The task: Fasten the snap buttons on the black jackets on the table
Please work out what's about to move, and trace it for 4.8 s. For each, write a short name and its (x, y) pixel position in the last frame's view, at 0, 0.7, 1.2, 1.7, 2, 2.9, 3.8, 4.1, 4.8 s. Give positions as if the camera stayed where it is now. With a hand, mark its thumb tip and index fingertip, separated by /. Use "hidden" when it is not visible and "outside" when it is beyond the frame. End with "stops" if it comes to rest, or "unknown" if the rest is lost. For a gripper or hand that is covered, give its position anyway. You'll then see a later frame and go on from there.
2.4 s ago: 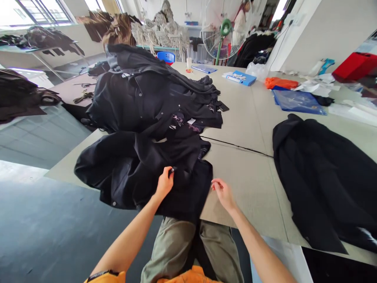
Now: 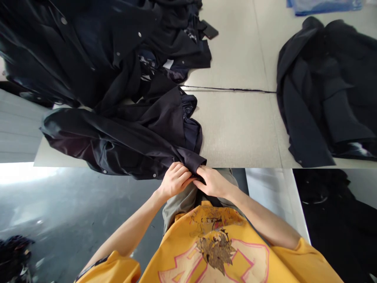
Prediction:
left hand: (194, 178)/(191, 178) (192, 167)/(189, 173) (190, 158)/(190, 164) (191, 151)/(189, 161) (190, 148)/(189, 158) (194, 146)/(194, 153) stops
right hand: (194, 180)/(191, 174) (190, 166)/(194, 169) (191, 156)/(193, 163) (193, 152)/(193, 158) (194, 149)/(192, 155) (197, 146)/(195, 152) stops

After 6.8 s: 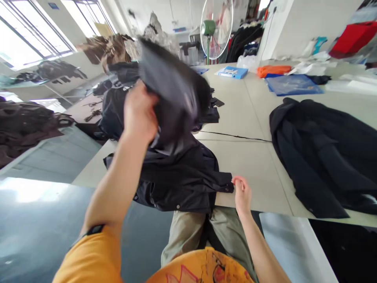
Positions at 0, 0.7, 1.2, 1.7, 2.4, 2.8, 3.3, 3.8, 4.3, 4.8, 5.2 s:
black jacket with snap buttons: (171, 161) (163, 175) (158, 173) stops
left hand: (168, 112)/(168, 105) (178, 178)/(178, 172) (187, 189)/(188, 187) (190, 202)/(192, 201) (183, 202)/(186, 199) (182, 201)/(185, 200) (180, 200)/(181, 200) (181, 200)/(181, 198) (181, 201)/(180, 196) (183, 203)/(183, 204) (186, 202)/(185, 205)
right hand: (235, 179)/(233, 177) (198, 189)/(195, 188) (195, 188)/(189, 183) (197, 185)/(200, 180) (190, 188)/(187, 192) (191, 193)/(188, 197) (190, 192)/(192, 197) (185, 199)/(181, 200) (186, 205)/(182, 205) (181, 205)/(186, 208) (184, 201)/(189, 206)

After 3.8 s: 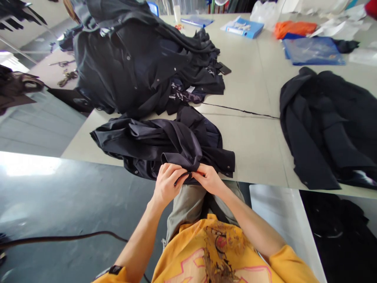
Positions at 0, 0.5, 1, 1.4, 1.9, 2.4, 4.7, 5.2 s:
black jacket with snap buttons: (161, 145) (161, 145) (160, 145) (160, 145) (161, 146) (162, 146) hidden (173, 152)
left hand: (186, 174)/(187, 172) (186, 175)/(186, 170) (187, 177)/(187, 178) (191, 176)/(189, 178) (194, 176)/(194, 176) (195, 175)/(195, 176) unknown
right hand: (191, 173)/(186, 174) (192, 179)/(187, 179) (186, 178)/(192, 181) (188, 175)/(194, 180) stops

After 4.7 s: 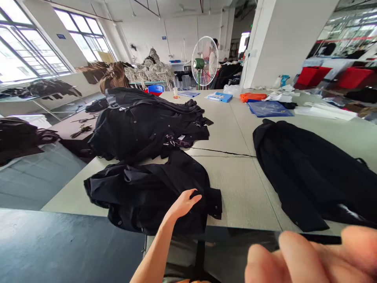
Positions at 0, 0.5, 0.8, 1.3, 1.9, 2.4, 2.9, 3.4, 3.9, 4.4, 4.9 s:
black jacket with snap buttons: hidden (161, 197) (157, 202) (154, 203) (158, 207) (162, 205) (163, 192) (167, 191) (166, 191) stops

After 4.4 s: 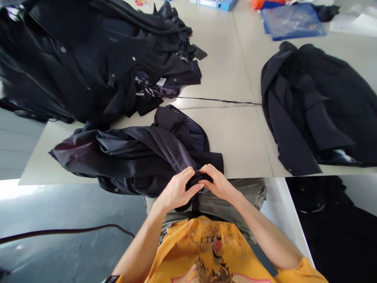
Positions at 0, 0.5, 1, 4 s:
left hand: (201, 184)/(194, 184) (194, 174)/(193, 179) (197, 176)/(194, 184) unknown
right hand: (198, 180)/(200, 178) (196, 178)/(199, 179) (191, 184)/(198, 186) unknown

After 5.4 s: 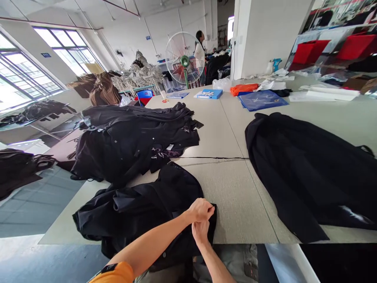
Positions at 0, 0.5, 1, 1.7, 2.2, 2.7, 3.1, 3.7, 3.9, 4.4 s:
black jacket with snap buttons: hidden hidden (144, 217) (142, 213) (140, 212) (141, 209) (141, 207) (140, 209) (138, 207) (142, 211)

